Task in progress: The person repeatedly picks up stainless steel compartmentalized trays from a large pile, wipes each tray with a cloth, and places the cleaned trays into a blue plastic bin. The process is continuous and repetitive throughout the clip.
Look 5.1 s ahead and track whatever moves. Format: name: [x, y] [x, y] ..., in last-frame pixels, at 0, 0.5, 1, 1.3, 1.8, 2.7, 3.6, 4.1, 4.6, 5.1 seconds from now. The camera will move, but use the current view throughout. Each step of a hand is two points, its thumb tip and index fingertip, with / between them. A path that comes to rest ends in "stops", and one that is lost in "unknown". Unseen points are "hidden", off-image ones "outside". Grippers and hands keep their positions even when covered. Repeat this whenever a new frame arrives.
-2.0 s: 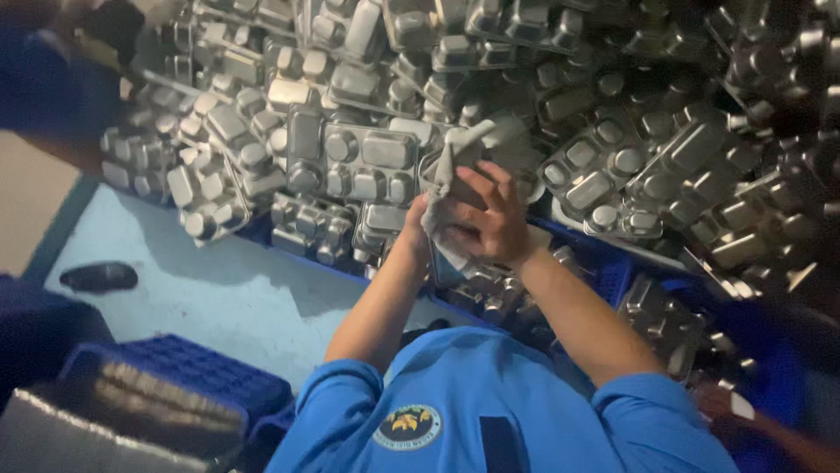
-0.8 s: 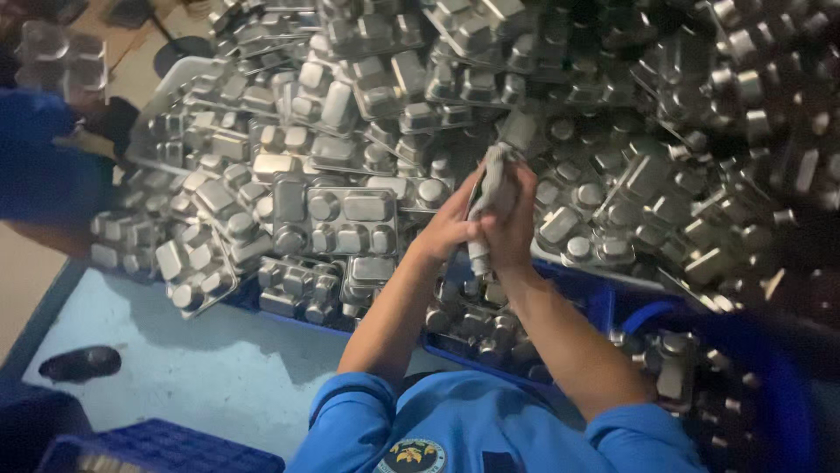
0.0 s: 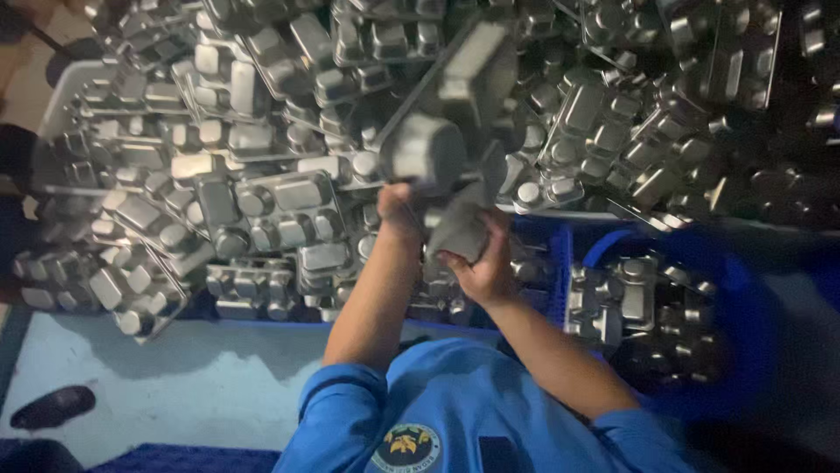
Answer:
grey wiping cloth: [459, 230] [499, 218] [524, 209] [590, 161] [559, 240] [536, 155] [556, 199] [546, 204] [547, 195] [466, 251]
steel compartment tray: [449, 118] [490, 163] [444, 142] [538, 156] [504, 174] [484, 194] [446, 209] [446, 183] [448, 184] [402, 173]
left hand: [397, 186]/[421, 144] [428, 223]/[456, 163] [376, 200]/[397, 133] [462, 221]/[488, 152] [452, 216]/[463, 157] [433, 304]/[456, 206] [348, 225]/[393, 172] [354, 206]/[394, 170] [362, 209]/[392, 176] [408, 213]/[398, 166]
right hand: [437, 255]/[479, 210] [474, 243]/[501, 181] [556, 199]/[542, 177] [596, 145]/[602, 124] [583, 249]/[567, 227] [558, 169]/[531, 148] [548, 142]/[528, 136] [563, 159]/[541, 146] [565, 158]/[539, 143] [496, 199]/[465, 190]

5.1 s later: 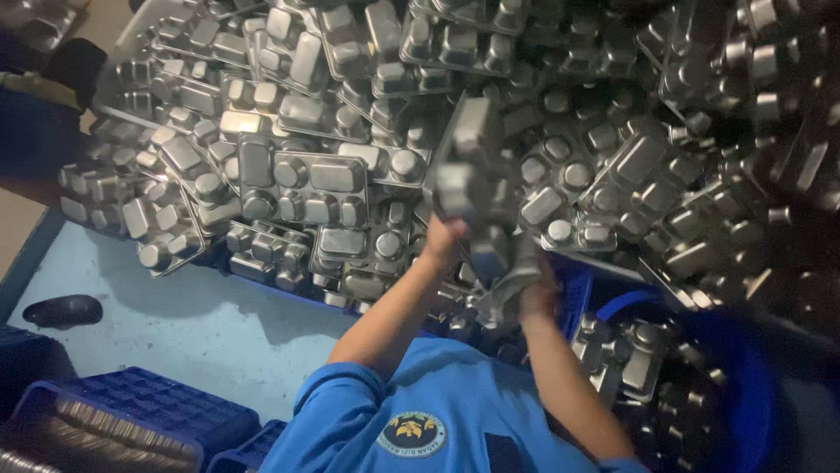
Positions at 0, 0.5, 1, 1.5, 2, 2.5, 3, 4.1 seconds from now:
grey wiping cloth: [512, 282] [550, 312] [540, 270] [538, 240] [604, 215] [546, 223] hidden [484, 242]
steel compartment tray: [470, 191] [533, 209] [518, 164] [526, 190] [540, 225] [564, 211] [574, 186] [525, 154]
left hand: [469, 233]/[467, 183] [511, 311]/[552, 243] [449, 220]/[473, 206] [442, 213]/[452, 209] [485, 241]/[498, 212] [514, 227]/[520, 195] [533, 234]/[533, 185] [457, 212]/[459, 182]
right hand: [558, 240]/[526, 222] [560, 252]/[547, 235] [537, 245]/[550, 222] [539, 218]/[532, 220] [592, 188]/[601, 194] [587, 212]/[558, 185] [483, 269]/[492, 223] [466, 267]/[488, 237]

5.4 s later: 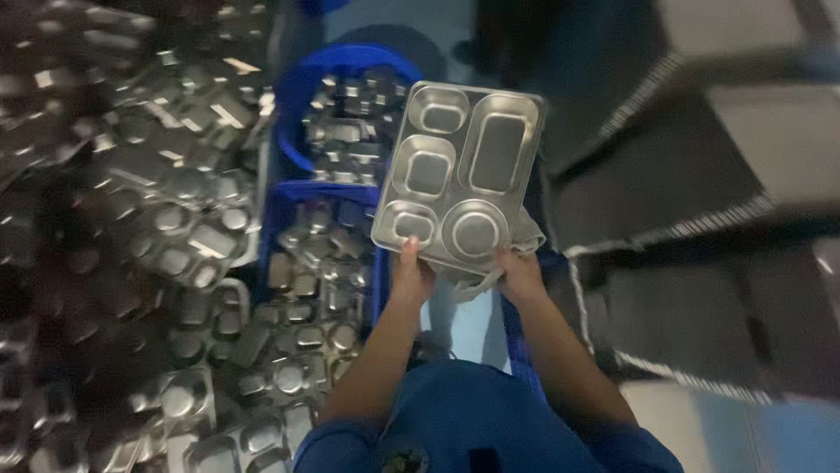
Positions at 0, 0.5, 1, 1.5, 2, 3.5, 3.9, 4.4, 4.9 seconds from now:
grey wiping cloth: [505, 260] [738, 267] [742, 372] [474, 315] [390, 255] [348, 173] [285, 208] [323, 204] [347, 225]
steel compartment tray: [459, 177] [711, 163] outside hidden hidden hidden hidden hidden hidden
steel compartment tray: hidden hidden hidden [334, 226] [334, 226] [355, 194] [330, 211] [265, 192] [254, 182]
left hand: [414, 239]/[424, 224] [605, 181]/[592, 166] [774, 265]/[725, 196] [453, 317]/[463, 292] [424, 283]/[410, 256] [355, 213]/[326, 200] [307, 241]/[316, 207] [360, 248]/[266, 200] [300, 237]/[254, 221]
right hand: [500, 252]/[504, 228] [719, 247]/[750, 226] [745, 365]/[777, 354] [477, 305]/[471, 298] [413, 251]/[402, 254] [363, 188]/[350, 173] [355, 257]/[308, 237] [311, 230]/[284, 188] [381, 248]/[335, 232]

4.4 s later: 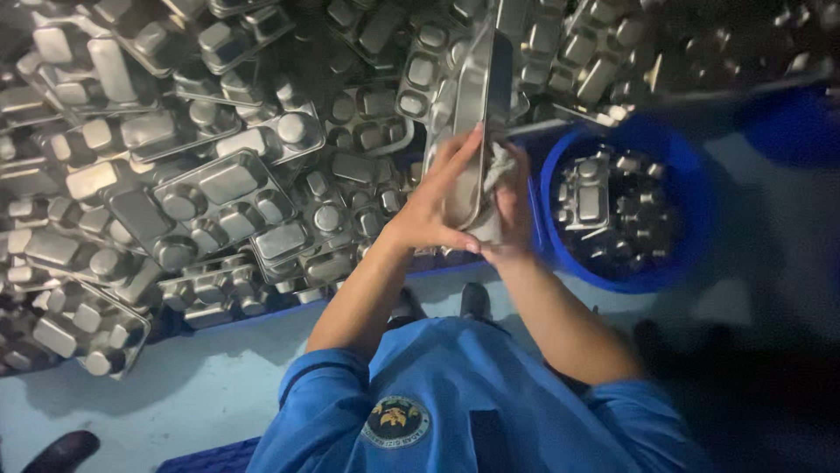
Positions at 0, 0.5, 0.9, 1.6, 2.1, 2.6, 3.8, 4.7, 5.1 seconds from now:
grey wiping cloth: [496, 191] [477, 218] [513, 179] [527, 177] [563, 104] [557, 162] [472, 206] [501, 199] [504, 128]
steel compartment tray: [478, 125] [472, 106] [441, 114] [441, 134] [462, 145] [444, 156] [407, 117] [409, 103] [441, 115]
left hand: [472, 251]/[475, 132] [446, 179]/[437, 125] [390, 181]/[407, 133] [376, 189]/[397, 144] [394, 209]/[415, 148] [370, 202]/[393, 150] [340, 174]/[360, 123] [378, 195]/[391, 161] [400, 207]/[395, 157]
right hand: [467, 192]/[493, 144] [466, 261]/[468, 212] [514, 219]/[521, 173] [537, 158]/[514, 149] [591, 101]/[604, 72] [583, 161]/[588, 124] [481, 161]/[475, 138] [476, 191]/[502, 152] [461, 155]/[473, 124]

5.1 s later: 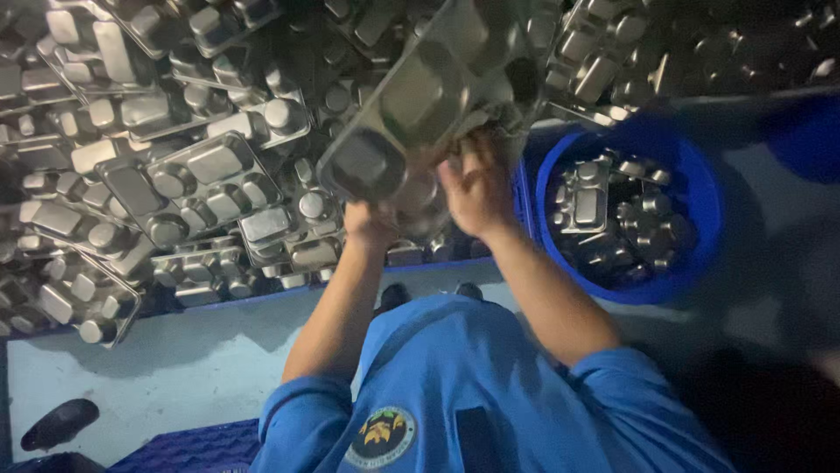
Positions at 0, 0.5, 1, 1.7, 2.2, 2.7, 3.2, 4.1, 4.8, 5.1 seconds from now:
grey wiping cloth: [488, 129] [497, 90] [532, 66] [549, 81] [510, 144] [445, 186] [441, 211] [419, 207] [483, 182] [411, 149]
steel compartment tray: [433, 112] [430, 124] [467, 163] [496, 155] [504, 162] [481, 116] [461, 106] [362, 125] [402, 116] [393, 123]
left hand: [381, 202]/[382, 152] [382, 203]/[386, 161] [424, 209]/[423, 164] [458, 222]/[439, 169] [452, 222]/[451, 165] [441, 178]/[429, 133] [415, 187]/[408, 140] [374, 169]/[345, 149] [314, 148]/[340, 134] [318, 141]/[350, 135]
right hand: [442, 154]/[459, 122] [487, 100]/[543, 67] [513, 108]/[525, 68] [491, 120]/[519, 81] [470, 157]/[485, 143] [429, 216]/[443, 176] [431, 222]/[425, 201] [405, 228]/[400, 207] [478, 178]/[488, 165] [415, 172]/[423, 144]

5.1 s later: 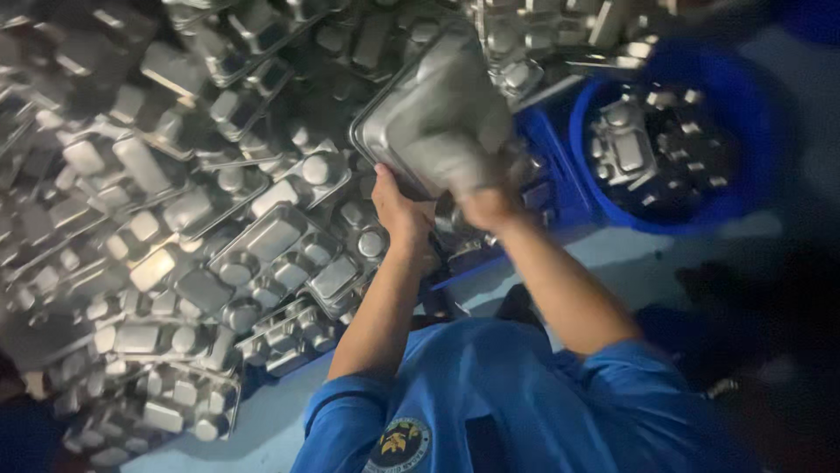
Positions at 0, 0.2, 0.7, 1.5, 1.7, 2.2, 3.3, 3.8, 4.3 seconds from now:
grey wiping cloth: [462, 145] [483, 196] [575, 372] outside outside [600, 389] [562, 194] [563, 191] [528, 204]
steel compartment tray: [440, 125] [429, 136] [624, 290] outside outside hidden hidden hidden hidden
left hand: [369, 162]/[392, 149] [367, 161]/[392, 151] [596, 331]/[595, 325] outside outside [571, 349]/[580, 318] [536, 203]/[537, 195] [522, 214]/[518, 211] [547, 215]/[540, 207]
right hand: [471, 166]/[473, 136] [478, 222]/[479, 211] [553, 400]/[566, 396] outside outside [617, 414]/[605, 413] [580, 198]/[585, 201] [589, 189]/[588, 183] [541, 210]/[539, 210]

